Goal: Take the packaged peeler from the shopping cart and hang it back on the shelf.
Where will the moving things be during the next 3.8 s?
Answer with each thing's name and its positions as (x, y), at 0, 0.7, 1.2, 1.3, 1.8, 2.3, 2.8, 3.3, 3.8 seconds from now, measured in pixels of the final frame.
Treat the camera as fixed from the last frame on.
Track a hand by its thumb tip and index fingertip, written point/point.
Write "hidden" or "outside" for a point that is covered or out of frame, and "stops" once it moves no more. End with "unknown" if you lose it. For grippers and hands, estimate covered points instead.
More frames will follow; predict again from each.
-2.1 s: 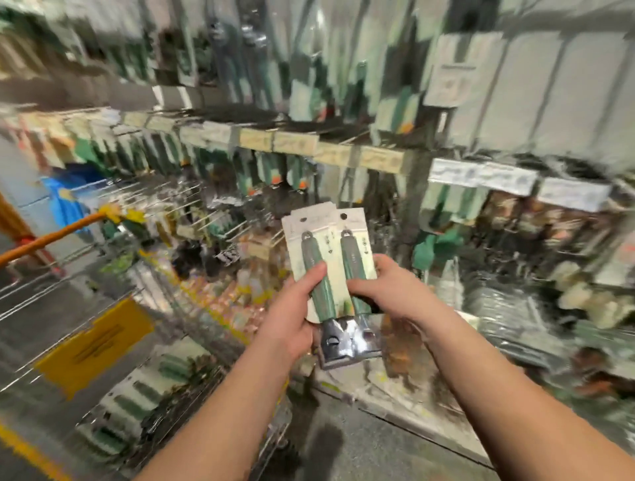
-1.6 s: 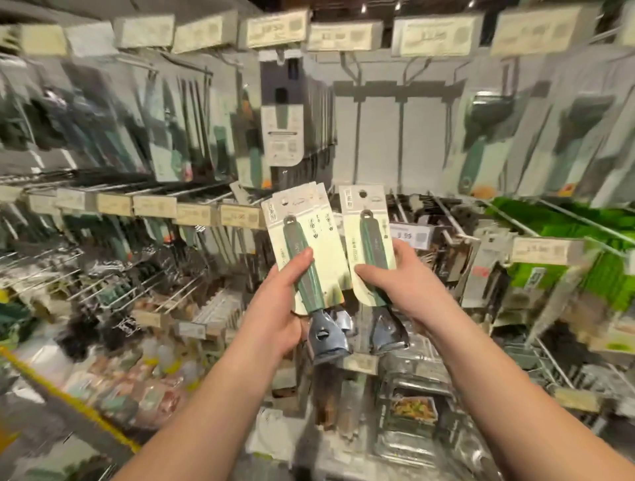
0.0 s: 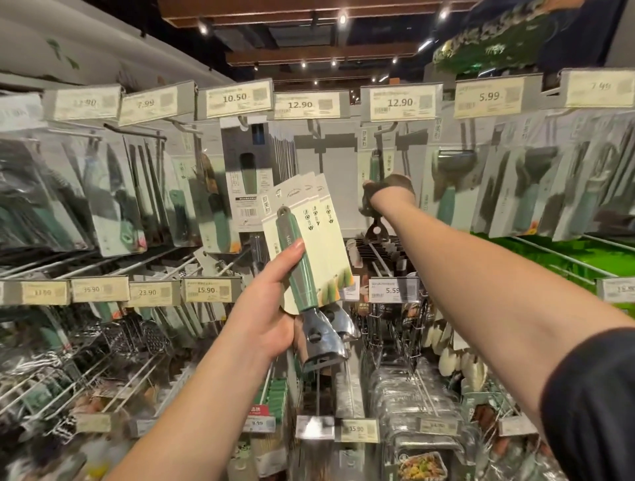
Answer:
green-handled peeler on card: (376, 181) (368, 175) (367, 175) (365, 173) (360, 179) stops
green-handled peeler on card: (301, 273) (289, 265) (286, 268) (284, 269) (296, 295) (311, 298) (317, 290) (337, 240) (322, 187)
green-handled peeler on card: hidden hidden hidden hidden hidden hidden (286, 298) (243, 284) (229, 277)
green-handled peeler on card: hidden hidden hidden hidden hidden hidden hidden (267, 263) (256, 255)
left hand: (312, 243)/(323, 244) (302, 241)/(317, 241) (299, 245)/(312, 240) (297, 250)/(310, 241) (309, 273)/(307, 260) (302, 281)/(311, 276) (293, 292)/(299, 285) (243, 274)/(253, 269) (228, 265)/(242, 259)
right hand: (366, 188)/(381, 190) (363, 177)/(371, 181) (367, 185)/(384, 185) (359, 187)/(378, 189) (333, 274)/(336, 249) (308, 321)/(314, 297) (314, 311)/(320, 280) (333, 256)/(348, 221) (318, 206)/(336, 171)

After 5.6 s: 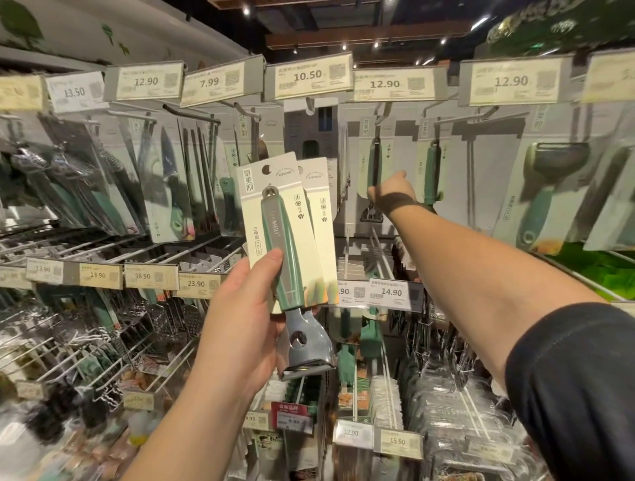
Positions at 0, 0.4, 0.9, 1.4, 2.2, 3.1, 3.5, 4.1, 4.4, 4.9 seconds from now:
green-handled peeler on card: (375, 167) (403, 171) stops
green-handled peeler on card: (284, 263) (321, 285) (388, 314) (424, 309) (485, 243) (463, 181) (441, 172) (430, 168) (429, 168) (435, 172)
green-handled peeler on card: (317, 238) (356, 260) (409, 288) (397, 288) (379, 287) (371, 281) (361, 272) (348, 273) (353, 273) (369, 280)
left hand: (279, 251)/(295, 247) (316, 271)/(329, 262) (384, 308)/(388, 300) (403, 308)/(417, 306) (374, 303)/(381, 296) (367, 295)/(373, 291) (356, 289)/(360, 285) (343, 294)/(348, 291) (349, 294)/(354, 289) (364, 299)/(370, 299)
right hand: (378, 186)/(399, 171) (381, 229)/(382, 223) (383, 348)/(406, 298) (397, 325)/(415, 320) (468, 267)/(478, 247) (454, 206)/(473, 206) (433, 192)/(461, 178) (424, 186)/(443, 178) (424, 187)/(445, 175) (430, 196)/(442, 191)

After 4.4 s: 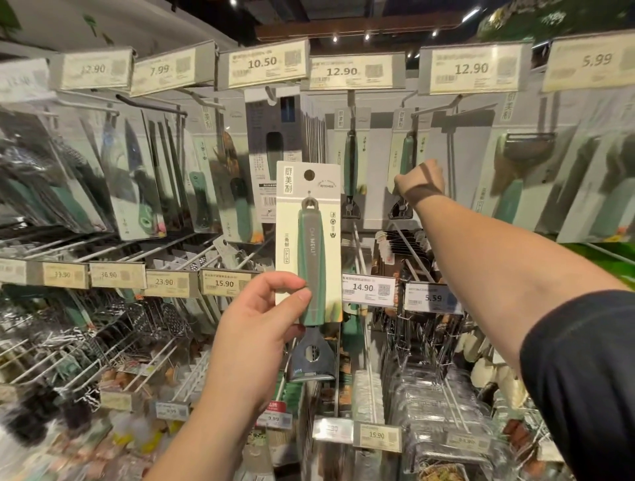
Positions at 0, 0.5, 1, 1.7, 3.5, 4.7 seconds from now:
green-handled peeler on card: (311, 270) (328, 276) (362, 253) (358, 196) (351, 159) (358, 166)
left hand: (308, 291)/(310, 287) (325, 296)/(326, 296) (356, 275)/(339, 273) (356, 208)/(329, 176) (343, 185)/(333, 180) (343, 211)/(336, 192)
right hand: (402, 180)/(423, 168) (402, 189)/(417, 185) (372, 271)/(372, 263) (364, 206)/(374, 199) (367, 172)/(367, 180) (380, 200)/(380, 207)

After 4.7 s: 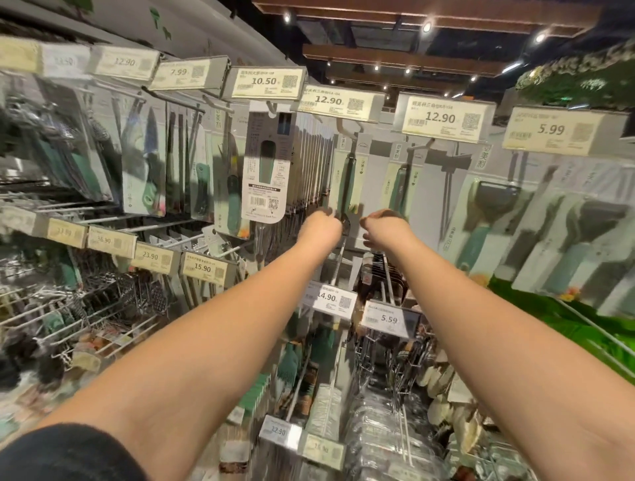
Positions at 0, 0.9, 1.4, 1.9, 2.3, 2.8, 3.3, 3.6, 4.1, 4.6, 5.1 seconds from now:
left hand: (324, 223)/(324, 205) outside outside outside outside outside outside outside outside outside outside
right hand: (363, 220)/(363, 227) outside outside outside outside outside outside outside outside outside outside

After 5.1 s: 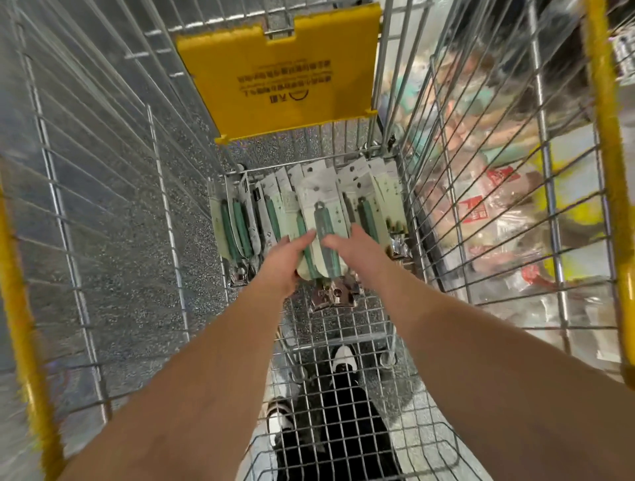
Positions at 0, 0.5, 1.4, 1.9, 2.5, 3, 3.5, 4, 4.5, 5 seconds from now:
green-handled peeler on card: (327, 241) (345, 278) hidden hidden hidden hidden hidden hidden hidden hidden
bunch of carded peelers: (307, 248) (303, 279) hidden hidden hidden hidden hidden hidden hidden hidden
left hand: (328, 225)/(299, 234) (316, 265)/(332, 269) unknown
right hand: (326, 240)/(352, 222) (332, 274)/(366, 230) unknown

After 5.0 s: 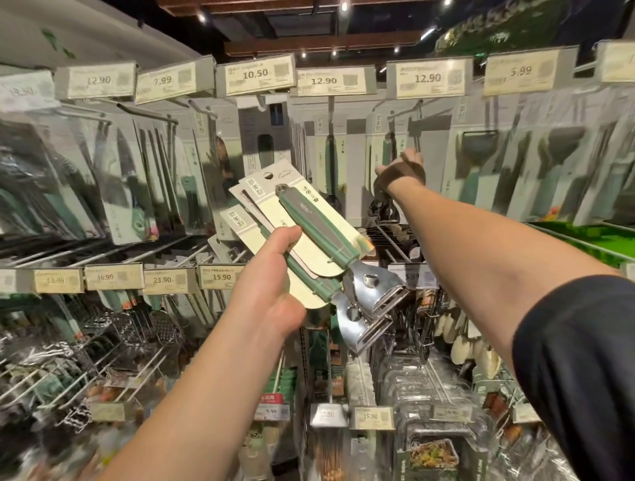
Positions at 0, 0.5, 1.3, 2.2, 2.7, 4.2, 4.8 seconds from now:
green-handled peeler on card: (322, 230) (319, 229) (295, 293) (322, 319) (355, 207) (334, 164) (332, 164)
bunch of carded peelers: (306, 273) (303, 272) (273, 331) (270, 356) (252, 291) (234, 271) (240, 271)
left hand: (308, 227)/(319, 233) (305, 225)/(316, 230) (281, 288)/(296, 284) (277, 336)/(285, 327) (265, 275)/(271, 272) (245, 255)/(251, 250) (248, 250)/(253, 246)
right hand: (384, 166)/(406, 156) (379, 165)/(400, 153) (286, 259)/(294, 251) (316, 327)/(321, 291) (348, 221)/(380, 185) (324, 169)/(349, 160) (328, 166)/(348, 157)

